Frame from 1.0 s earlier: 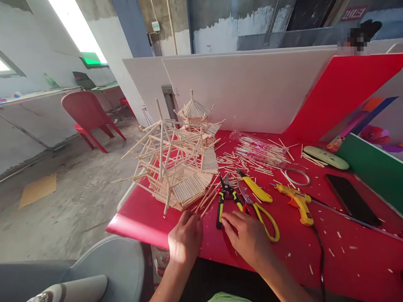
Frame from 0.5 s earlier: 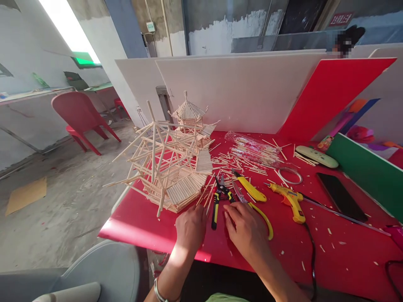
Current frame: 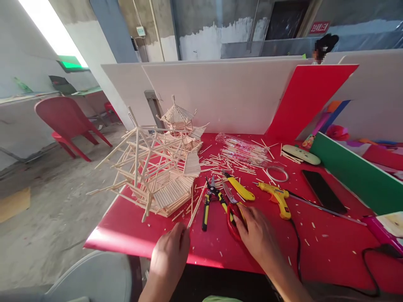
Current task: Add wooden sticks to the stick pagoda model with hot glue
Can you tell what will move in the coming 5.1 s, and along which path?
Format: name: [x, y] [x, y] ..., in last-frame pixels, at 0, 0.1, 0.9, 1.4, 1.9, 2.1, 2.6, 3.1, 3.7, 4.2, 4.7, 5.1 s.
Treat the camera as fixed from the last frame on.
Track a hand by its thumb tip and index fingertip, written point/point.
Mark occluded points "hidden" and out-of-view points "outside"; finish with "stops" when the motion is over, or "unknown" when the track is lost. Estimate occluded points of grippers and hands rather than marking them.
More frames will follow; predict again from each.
long wooden stick: [197, 207] [198, 209] [164, 272] [160, 262] [159, 260] [158, 261] [160, 264] [165, 265] [167, 263] [167, 263] [178, 268] [213, 261]
left hand: [185, 230]/[186, 239] [185, 236]/[184, 246] [148, 271]/[153, 288] [150, 225]/[156, 231] [154, 220]/[154, 233] [152, 218]/[154, 229] [155, 219]/[156, 230] [155, 218]/[155, 232] [156, 217]/[155, 232] [156, 217]/[157, 229] [174, 234]/[176, 233] [212, 226]/[211, 226]
right hand: [237, 215]/[238, 204] [237, 214]/[238, 204] [165, 275]/[164, 286] [155, 245]/[156, 261] [153, 244]/[154, 261] [154, 243]/[154, 261] [155, 243]/[156, 260] [158, 241]/[156, 257] [160, 238]/[158, 254] [160, 239]/[158, 254] [205, 236]/[201, 241] [240, 217]/[242, 205]

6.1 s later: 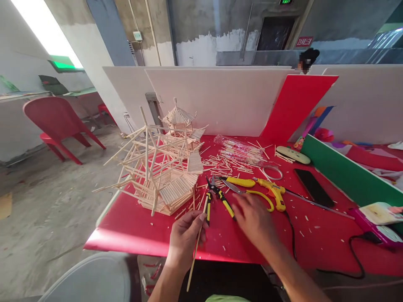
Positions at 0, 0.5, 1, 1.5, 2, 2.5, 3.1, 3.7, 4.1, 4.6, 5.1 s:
long wooden stick: [197, 243] [197, 234] [204, 218] [201, 217] [206, 215] [207, 218] [208, 226] [205, 244] [201, 245] [196, 223] [202, 228]
black and yellow wire stripper pliers: [215, 195] [222, 204] [225, 216] [228, 231] [230, 228] [233, 231] [238, 233] [234, 236] [233, 236] [239, 240] [247, 237]
left hand: [207, 213]/[206, 218] [199, 220]/[199, 221] [209, 210]/[210, 212] [207, 207]/[207, 209] [212, 210]/[213, 216] [218, 214]/[220, 219] [223, 217]/[220, 231] [220, 223]/[220, 231] [217, 221]/[216, 232] [211, 216]/[210, 222] [214, 198]/[212, 199]
right hand: [236, 208]/[234, 194] [230, 225]/[230, 194] unknown

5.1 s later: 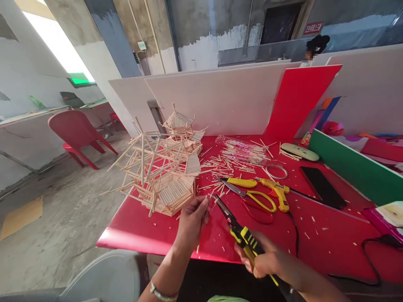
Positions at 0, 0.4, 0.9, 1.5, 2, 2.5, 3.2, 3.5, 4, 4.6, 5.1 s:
long wooden stick: [201, 228] [197, 228] [190, 227] stops
short cut wooden stick piece: [215, 198] [206, 201] [193, 207] [168, 220] [199, 214] [162, 219] [160, 210] [159, 209] [160, 211] [160, 211] [160, 217]
black and yellow wire stripper pliers: [244, 238] [252, 238] [243, 219] [212, 218] [229, 231] stops
yellow hot glue gun: [278, 190] [278, 190] [278, 190] [278, 190] [277, 187] [302, 184] [187, 187] [182, 189] [181, 190] [181, 190] [186, 199]
left hand: [210, 199]/[210, 201] [220, 202]/[219, 189] [196, 210]/[195, 209] [169, 220]/[170, 223] [205, 221]/[203, 222] [171, 221]/[173, 226] [161, 213]/[167, 221] [160, 211]/[167, 220] [160, 213]/[166, 222] [161, 214]/[165, 223] [159, 222]/[165, 228]
right hand: [248, 258]/[231, 240] [276, 276]/[238, 245] [247, 235]/[244, 212] [217, 220]/[213, 215] [271, 198]/[271, 194] [281, 200]/[281, 196] [186, 194]/[194, 186] [186, 195]/[187, 182] [187, 194]/[184, 179] [187, 194]/[184, 179] [189, 201]/[189, 187]

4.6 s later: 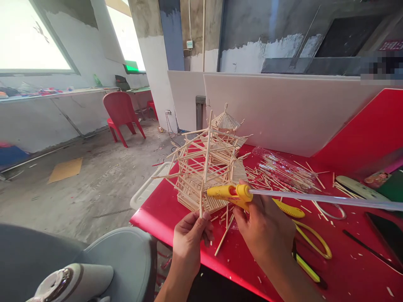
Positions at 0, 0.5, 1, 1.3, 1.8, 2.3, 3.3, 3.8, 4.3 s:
yellow hot glue gun: [233, 194] [238, 206] [246, 205] stops
left hand: [210, 213]/[208, 224] [207, 221]/[207, 229] [210, 215]/[209, 226] [209, 210]/[209, 218] [211, 208]/[211, 221] [209, 209]/[211, 221] [211, 212]/[212, 217] [210, 212]/[212, 215] [211, 214]/[210, 212]
right hand: [240, 200]/[241, 184] [243, 210]/[246, 194] [248, 211]/[255, 207] [249, 210]/[254, 196] [247, 212]/[255, 193] [248, 212]/[255, 193] [246, 212]/[254, 204] stops

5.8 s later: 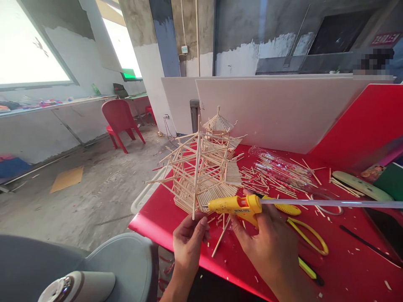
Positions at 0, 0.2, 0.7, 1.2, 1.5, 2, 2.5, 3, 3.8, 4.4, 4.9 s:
black and yellow wire stripper pliers: [307, 269] [307, 269] [307, 269] [307, 269] [307, 269] [283, 233] [272, 226] stops
yellow-handled scissors: [295, 226] [295, 226] [295, 226] [295, 226] [295, 226] [279, 208] [266, 201] stops
red-handled scissors: hidden hidden [296, 236] [296, 236] [296, 236] [284, 221] [275, 217] stops
yellow hot glue gun: [239, 206] [248, 206] [359, 231] [348, 237] [338, 234] [296, 204] [339, 225] [349, 252] stops
left hand: [206, 218]/[205, 217] [209, 223]/[208, 223] [249, 244]/[243, 245] [256, 240]/[256, 244] [258, 241]/[260, 246] [300, 283]/[285, 274] [297, 280]/[279, 264] [258, 251]/[263, 252] [223, 256]/[231, 258] [219, 235]/[224, 235] [216, 221]/[219, 222]
right hand: [233, 213]/[246, 197] [238, 217]/[247, 202] [337, 238]/[342, 250] [341, 238]/[336, 251] [334, 241]/[332, 247] [295, 210]/[292, 214] [332, 233]/[336, 238] [307, 232]/[301, 226] [231, 217]/[228, 215] [228, 217]/[226, 213] [227, 218]/[223, 219]

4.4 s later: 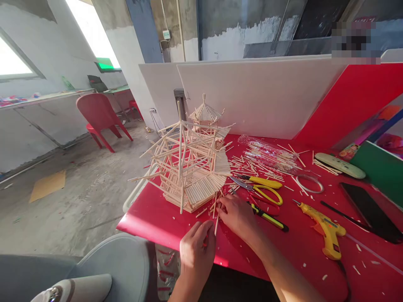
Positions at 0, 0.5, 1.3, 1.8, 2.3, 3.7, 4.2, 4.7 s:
short cut wooden stick piece: hidden hidden [215, 210] [216, 219] [215, 224] [186, 203] stops
left hand: [209, 227]/[215, 226] [207, 213]/[210, 214] [218, 214]/[216, 223] [217, 220]/[215, 218] [218, 224]/[217, 226] [176, 196]/[175, 196] [181, 209]/[180, 222] [183, 212]/[181, 217]
right hand: [219, 207]/[217, 203] [218, 209]/[215, 210] [216, 211]/[213, 208] [217, 223]/[210, 225] [223, 233]/[218, 234] [191, 206]/[196, 219] stops

